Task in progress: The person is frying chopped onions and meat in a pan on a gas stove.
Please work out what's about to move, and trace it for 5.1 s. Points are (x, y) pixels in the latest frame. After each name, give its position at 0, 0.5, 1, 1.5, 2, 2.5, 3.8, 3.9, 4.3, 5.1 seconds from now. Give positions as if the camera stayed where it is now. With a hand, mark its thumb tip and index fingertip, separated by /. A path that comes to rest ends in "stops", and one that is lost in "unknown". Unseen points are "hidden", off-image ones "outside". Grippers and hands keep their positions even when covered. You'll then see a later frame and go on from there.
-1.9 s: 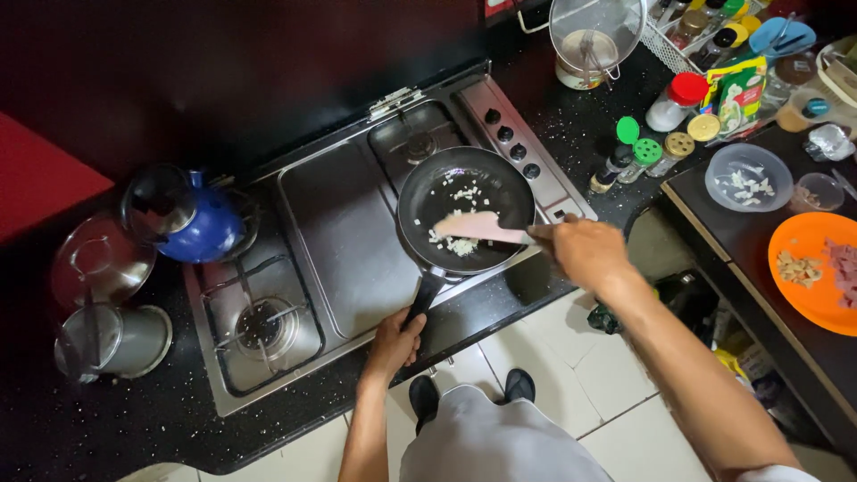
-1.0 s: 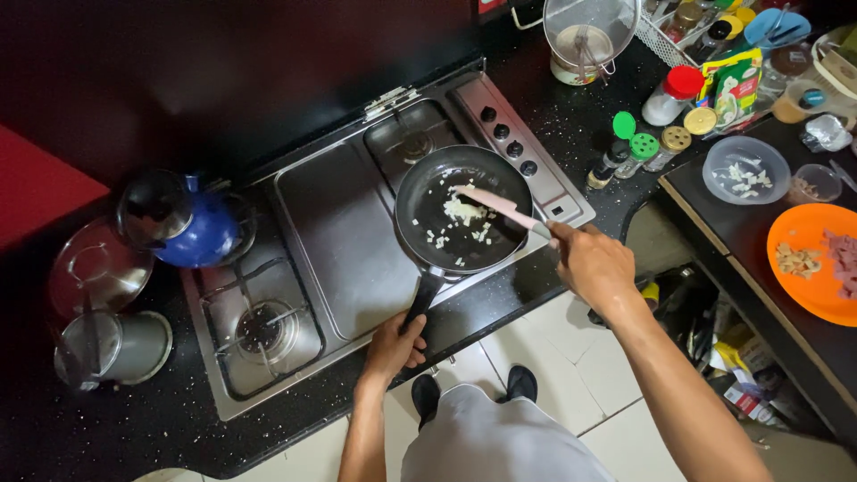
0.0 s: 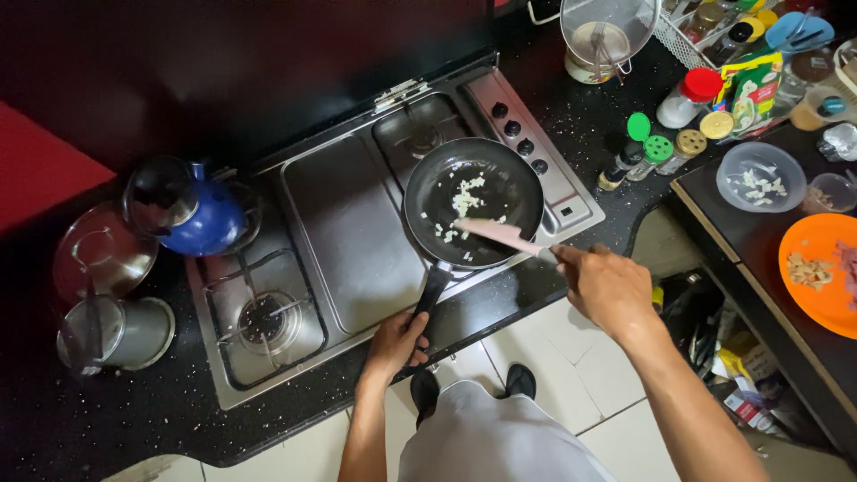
black frying pan: (474, 204) (482, 191) (524, 175) (555, 169) (580, 179) stops
pink spatula with grey handle: (516, 241) (508, 215) (516, 219) (500, 231) (739, 252) outside (680, 264) (638, 276) (572, 302) (535, 232)
orange plastic plate: (828, 273) (828, 273) (828, 273) (828, 273) (828, 273) (813, 263) (578, 282) (543, 276) (479, 276) (411, 333)
left hand: (424, 315)/(426, 325) (422, 316)/(424, 327) (429, 307)/(429, 309) (422, 294)/(404, 278) (552, 299)/(544, 273) (787, 308)/(776, 326) (507, 271)/(510, 260) (471, 265)/(483, 260) (412, 265)/(429, 265) (338, 354)/(356, 341)
right hand: (567, 267)/(560, 245) (562, 256)/(559, 233) (555, 278)/(555, 264) (542, 292)/(544, 272) (727, 339)/(770, 323) outside (765, 348)/(775, 307) (717, 341)/(719, 300) (653, 340)/(650, 303) (588, 256)/(573, 230)

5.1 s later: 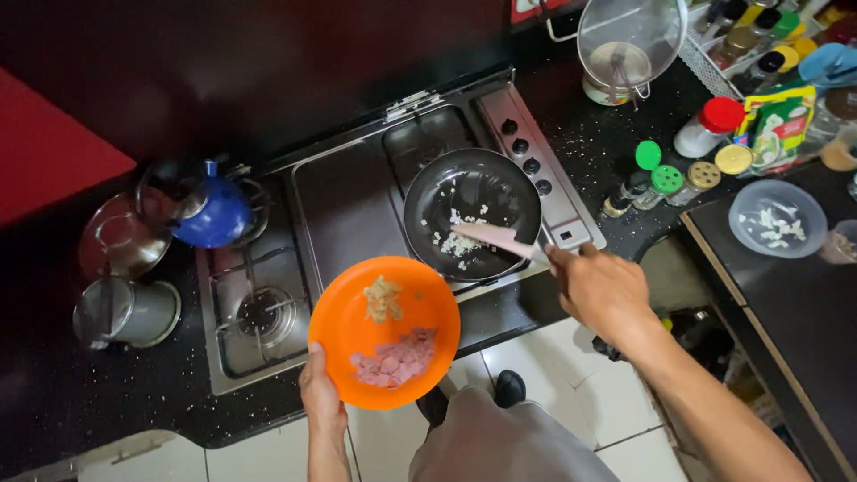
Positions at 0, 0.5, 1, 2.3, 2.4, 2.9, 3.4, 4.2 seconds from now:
pink spatula with grey handle: (509, 244) (517, 238) (508, 292) (505, 269) (501, 261) (501, 280) (492, 257) (536, 243)
orange plastic plate: (384, 332) (385, 318) (447, 259) (445, 266) (443, 266) (447, 271) (451, 276) (373, 279)
left hand: (315, 345)/(336, 335) (317, 328)/(336, 318) (388, 249)/(407, 255) (388, 256)/(406, 258) (387, 256)/(406, 259) (388, 258)/(408, 259) (390, 261)/(411, 260) (312, 292)/(329, 279)
right hand: (558, 272)/(547, 245) (578, 280)/(571, 254) (572, 341)/(563, 304) (563, 326)/(544, 288) (556, 314)/(544, 281) (550, 328)/(544, 297) (543, 305)/(541, 278) (574, 291)/(566, 269)

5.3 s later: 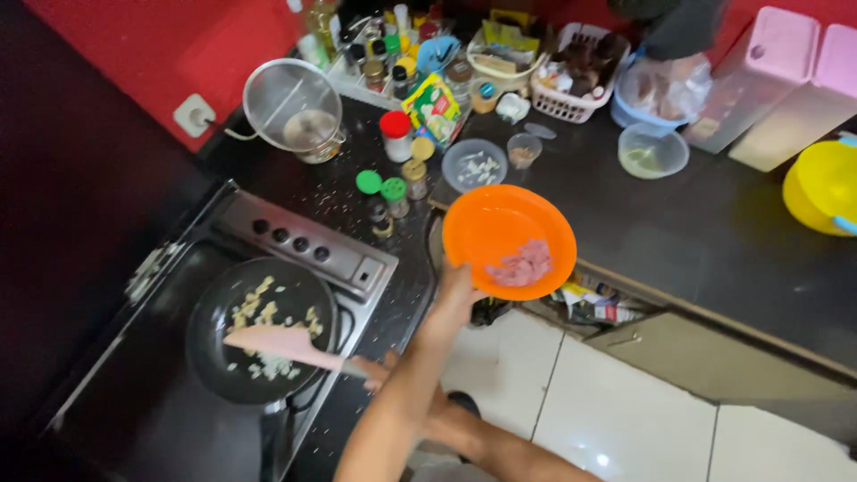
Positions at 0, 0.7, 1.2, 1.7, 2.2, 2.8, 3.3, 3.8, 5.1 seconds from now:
black frying pan: (261, 332) (261, 332) (287, 346) (287, 361) (283, 356) (290, 355) stops
pink spatula with grey handle: (303, 351) (304, 343) (313, 354) (285, 354) (315, 322) (308, 397) (303, 373) (306, 365) (288, 386)
orange plastic plate: (509, 242) (545, 222) stops
left hand: (467, 259)/(462, 245) (403, 302)/(365, 281) (306, 470)/(319, 477) (320, 476)/(325, 476) (302, 478)/outside (332, 472)/(330, 467) (330, 475)/(323, 463) (325, 479)/(324, 466) (323, 477)/(322, 472)
right hand: (377, 394)/(363, 367) (385, 364)/(368, 343) (361, 339)/(345, 325) (331, 358)/(321, 346) (344, 282)/(355, 273) (355, 374)/(343, 363) (352, 359)/(330, 347) (357, 361)/(341, 345) (351, 377)/(326, 362)

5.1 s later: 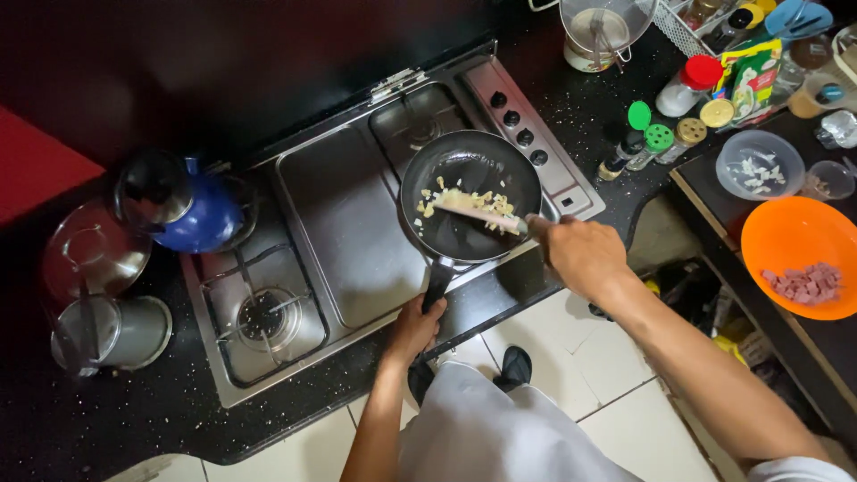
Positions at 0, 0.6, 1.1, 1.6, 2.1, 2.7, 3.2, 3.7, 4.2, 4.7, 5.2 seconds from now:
pink spatula with grey handle: (487, 217) (495, 201) (479, 196) (559, 167) (547, 223) (476, 234) (507, 209) (528, 199) (523, 209) (519, 189) (526, 197)
right hand: (548, 250)/(529, 222) (557, 239)/(537, 212) (537, 222)/(523, 202) (627, 144)/(634, 145) (611, 202)/(598, 202) (538, 261)/(516, 233) (559, 245)/(545, 218) (583, 226)/(561, 210) (583, 236)/(569, 221) (586, 179)/(576, 177) (609, 175)/(605, 166)

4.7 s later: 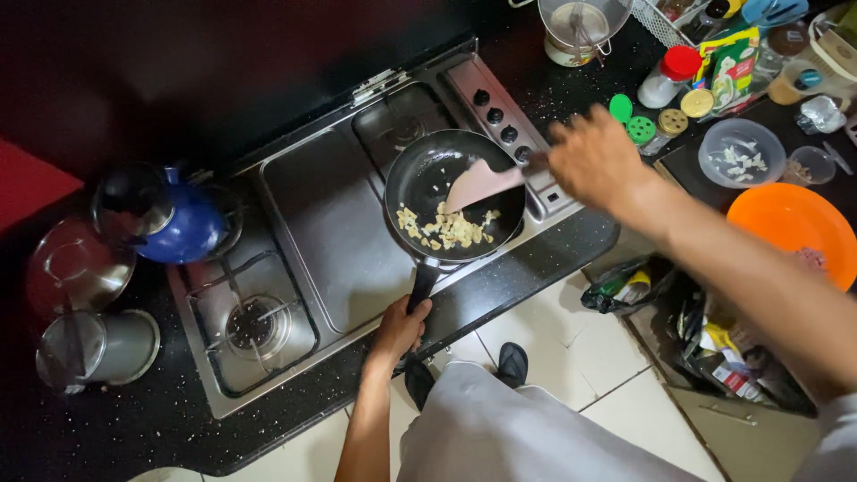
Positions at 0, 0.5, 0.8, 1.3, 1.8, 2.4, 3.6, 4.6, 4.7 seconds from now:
pink spatula with grey handle: (495, 182) (506, 189) (508, 226) (477, 194) (454, 204) (506, 235) (479, 203) (489, 172) (495, 197)
right hand: (561, 168)/(551, 166) (585, 161)/(582, 153) (572, 209)/(561, 200) (538, 221)/(521, 197) (517, 232)/(498, 206) (576, 223)/(580, 214) (539, 231)/(524, 202) (541, 196)/(527, 186) (552, 208)/(547, 202)

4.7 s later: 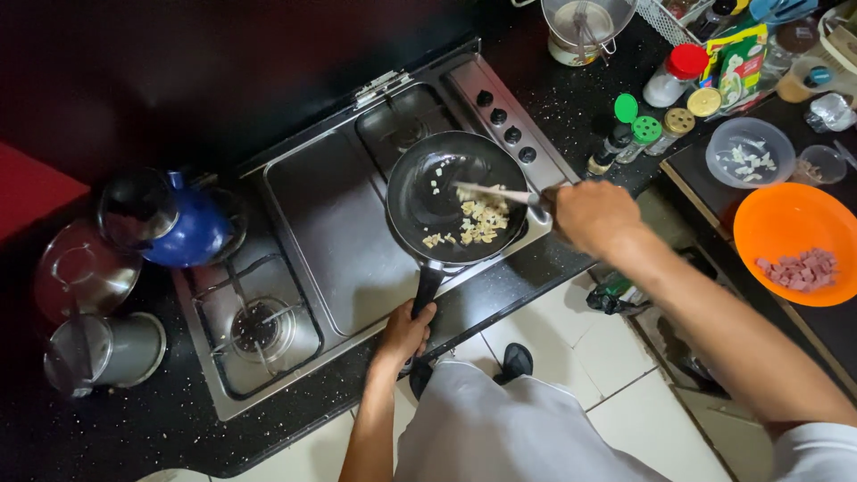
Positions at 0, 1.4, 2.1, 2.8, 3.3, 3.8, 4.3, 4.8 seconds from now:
pink spatula with grey handle: (506, 194) (494, 179) (511, 195) (508, 182) (496, 173) (527, 235) (488, 183) (504, 181)
left hand: (434, 304)/(430, 314) (434, 301)/(432, 308) (432, 298)/(431, 306) (438, 290)/(437, 291) (437, 294)/(435, 303) (429, 298)/(434, 306) stops
right hand: (564, 205)/(558, 199) (551, 208)/(539, 188) (575, 243)/(565, 216) (549, 226)/(547, 205) (547, 213)/(539, 187) (607, 236)/(584, 218) (536, 212)/(527, 193) (568, 207)/(544, 193)

